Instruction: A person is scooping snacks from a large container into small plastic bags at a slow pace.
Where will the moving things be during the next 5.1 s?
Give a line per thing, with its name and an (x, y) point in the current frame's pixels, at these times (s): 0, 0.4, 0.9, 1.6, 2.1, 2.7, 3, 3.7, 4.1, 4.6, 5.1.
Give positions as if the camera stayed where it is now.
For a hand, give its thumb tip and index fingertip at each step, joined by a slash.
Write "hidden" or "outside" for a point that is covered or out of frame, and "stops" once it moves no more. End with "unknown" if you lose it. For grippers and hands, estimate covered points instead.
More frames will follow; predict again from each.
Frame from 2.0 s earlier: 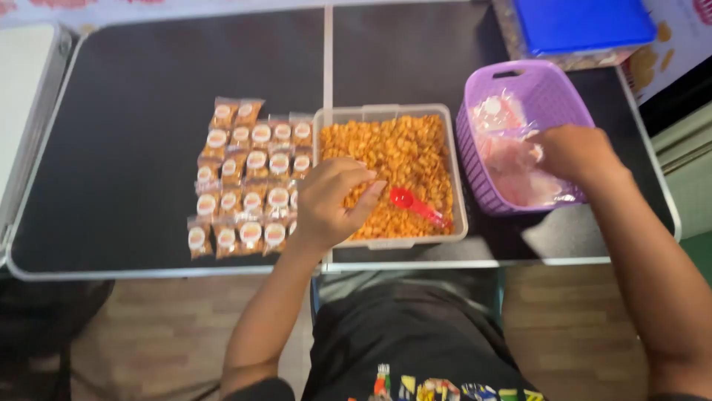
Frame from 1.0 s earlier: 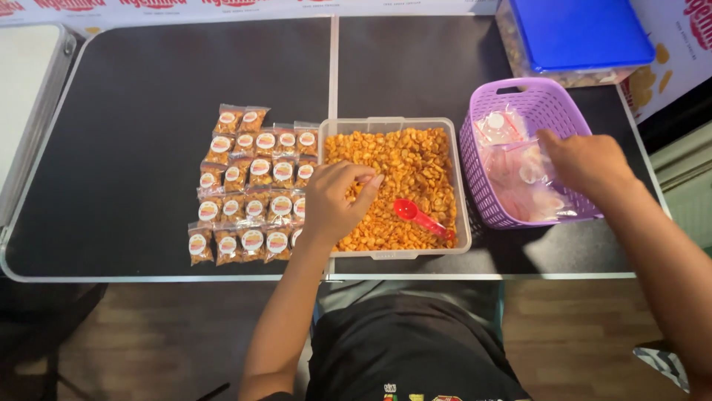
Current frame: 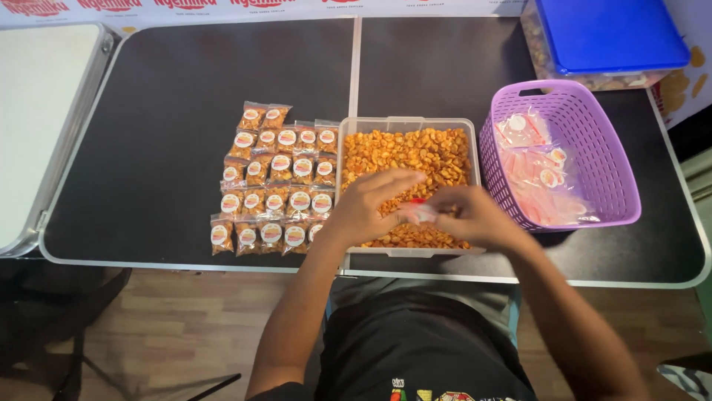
small clear plastic bag with round sticker: (419, 213) (406, 211) (395, 213) (391, 213) (391, 219) (402, 211) (399, 212) (399, 216) (410, 213) (417, 208) (410, 210)
left hand: (422, 218)/(423, 179) (406, 200)/(415, 184) (403, 205)/(407, 190) (399, 209)/(404, 189) (405, 222)/(404, 190) (405, 199)/(414, 196) (404, 197)/(406, 199) (405, 226)/(400, 207) (398, 199)/(407, 200) (402, 215)/(405, 212) (401, 218)/(398, 209)
right hand: (429, 226)/(421, 212) (419, 216)/(412, 210) (420, 225)/(417, 196) (415, 223)/(414, 208) (410, 228)/(408, 214) (417, 215)/(413, 209) (417, 217)/(412, 212) (412, 219)/(408, 213) (421, 209)/(421, 206) (426, 201)/(426, 200) (419, 214)/(420, 191)

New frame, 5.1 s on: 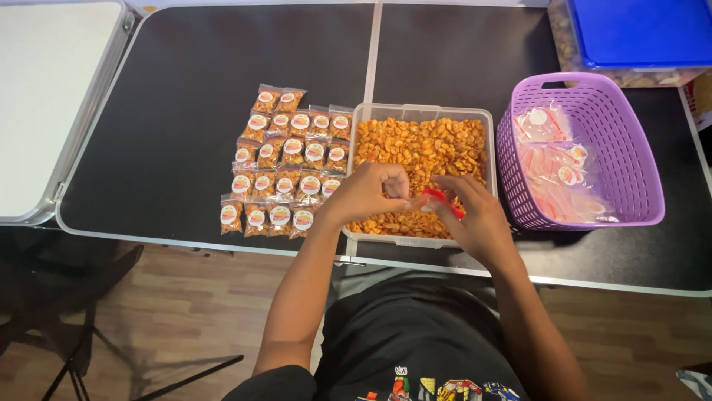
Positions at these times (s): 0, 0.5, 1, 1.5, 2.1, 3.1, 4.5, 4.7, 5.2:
left hand: (413, 209)/(411, 199) (419, 199)/(427, 200) (415, 213)/(416, 210) (414, 205)/(411, 205) (411, 211)/(401, 213) (405, 218)/(398, 217) (417, 214)/(423, 211) (415, 212)/(420, 212) (414, 216)/(409, 220)
right hand: (432, 206)/(434, 183) (434, 202)/(431, 200) (432, 206)/(434, 189) (430, 205)/(442, 197) (419, 212)/(420, 202) (416, 214)/(413, 207) (425, 200)/(425, 202) (423, 201)/(422, 202) (425, 206)/(421, 206)

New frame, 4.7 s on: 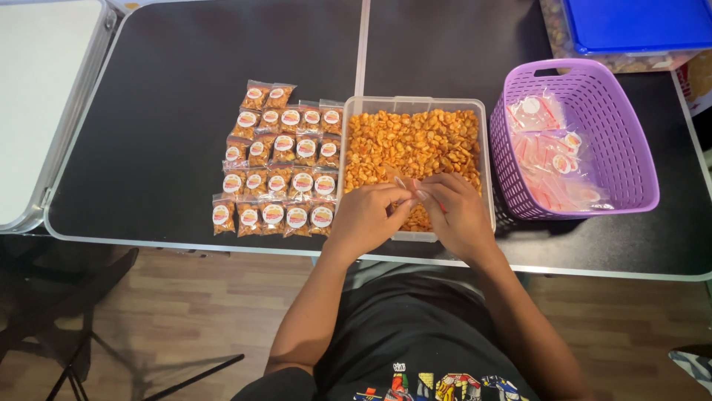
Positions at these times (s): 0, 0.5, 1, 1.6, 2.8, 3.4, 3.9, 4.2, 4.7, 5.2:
small clear plastic bag with round sticker: (405, 185) (407, 191) (409, 195) (410, 195) (411, 193) (415, 209) (416, 211) (414, 211) (414, 207) (410, 204)
left hand: (410, 203)/(415, 202) (409, 207)/(404, 211) (412, 205)/(403, 211) (415, 212)/(418, 166) (423, 216)/(418, 176) (420, 216)/(426, 194) (416, 213)/(422, 210) (418, 214)/(420, 211) (411, 210)/(416, 211) (400, 202)/(411, 209)
right hand: (417, 192)/(416, 193) (420, 196)/(415, 197) (419, 197)/(413, 197) (420, 198)/(423, 197) (415, 202)/(426, 209) (406, 220)/(439, 224) (406, 225)/(440, 226) (405, 230)/(440, 227) (412, 218)/(429, 222) (416, 213)/(410, 208)

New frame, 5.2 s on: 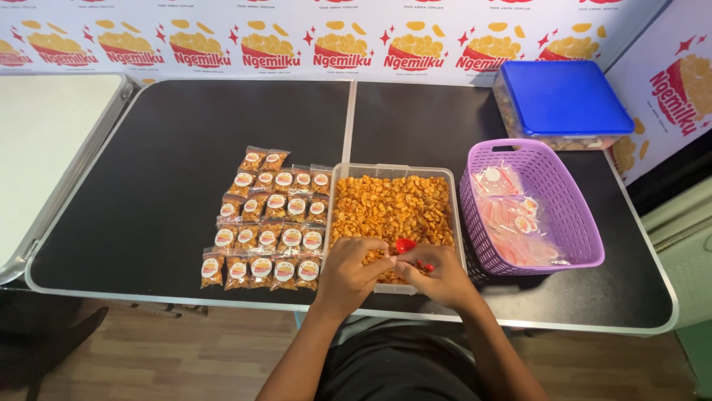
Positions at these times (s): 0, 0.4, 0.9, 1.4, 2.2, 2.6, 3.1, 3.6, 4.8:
small clear plastic bag with round sticker: (392, 258) (390, 260) (394, 256) (389, 256) (390, 284) (388, 300) (358, 300) (361, 282) (371, 258)
left hand: (383, 257)/(393, 264) (383, 260)/(394, 265) (378, 255)/(392, 259) (372, 265)/(385, 260) (391, 298)/(394, 257) (393, 319)/(397, 283) (369, 318)/(371, 280) (374, 302)/(375, 272) (381, 283)/(380, 249)
right hand: (397, 267)/(392, 263) (398, 268)/(396, 264) (404, 262)/(403, 249) (399, 271)/(390, 268) (397, 297)/(400, 291) (404, 319)/(382, 304) (372, 320)/(357, 298) (380, 293)/(361, 281) (391, 274)/(380, 275)

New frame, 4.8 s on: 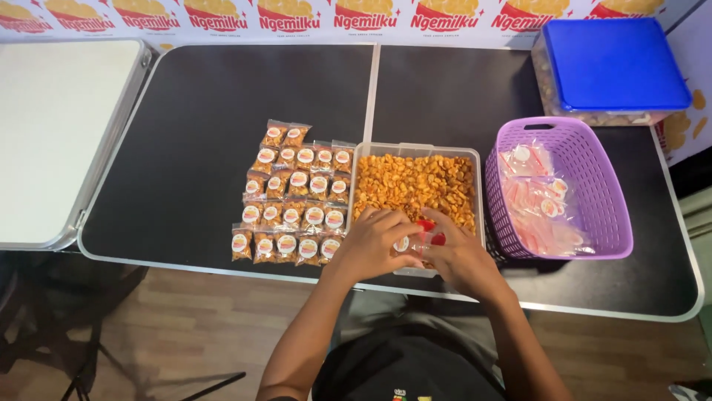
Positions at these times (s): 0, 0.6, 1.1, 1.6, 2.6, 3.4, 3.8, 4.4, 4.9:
small clear plastic bag with round sticker: (409, 242) (412, 247) (409, 238) (409, 238) (406, 233) (406, 230) (405, 229) stops
left hand: (420, 268)/(421, 233) (424, 269)/(428, 238) (423, 255)/(423, 225) (423, 253)/(422, 226) (422, 246)/(417, 220) (421, 243)/(414, 215) stops
right hand: (429, 257)/(418, 258) (429, 259)/(428, 262) (431, 248)/(424, 238) (429, 252)/(422, 233) (436, 238)/(436, 224) (449, 252)/(457, 240) (453, 244)/(455, 238) (449, 234)/(448, 233) (453, 241)/(449, 239)

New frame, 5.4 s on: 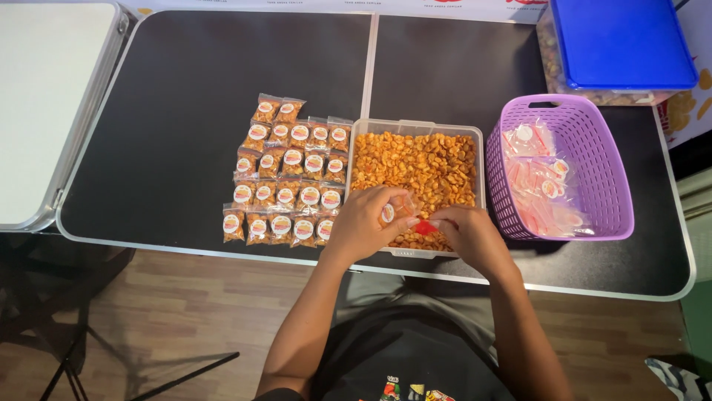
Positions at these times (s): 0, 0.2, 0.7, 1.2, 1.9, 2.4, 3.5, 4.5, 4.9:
red plastic scoop: (431, 227) (428, 230) (429, 230) (431, 225) (445, 209) (427, 210) (426, 212) (410, 223) (410, 221)
small clear plastic bag with round sticker: (396, 211) (397, 210) (397, 210) (396, 210) (397, 211) (396, 212) (364, 193) (375, 198) (376, 198)
left hand: (416, 225)/(406, 195) (415, 224)/(407, 195) (416, 225)/(407, 195) (416, 225)/(406, 196) (417, 227)/(407, 195) (418, 229)/(409, 196) (364, 201)/(374, 175) (388, 211)/(386, 179) (387, 212)/(385, 180)
right hand: (435, 224)/(427, 221) (428, 224)/(421, 221) (428, 223)/(421, 219) (441, 219)/(435, 215) (456, 209)/(455, 205) (437, 219)/(430, 217) (435, 212)/(432, 207) (427, 222)/(421, 213) (424, 215)/(418, 212)

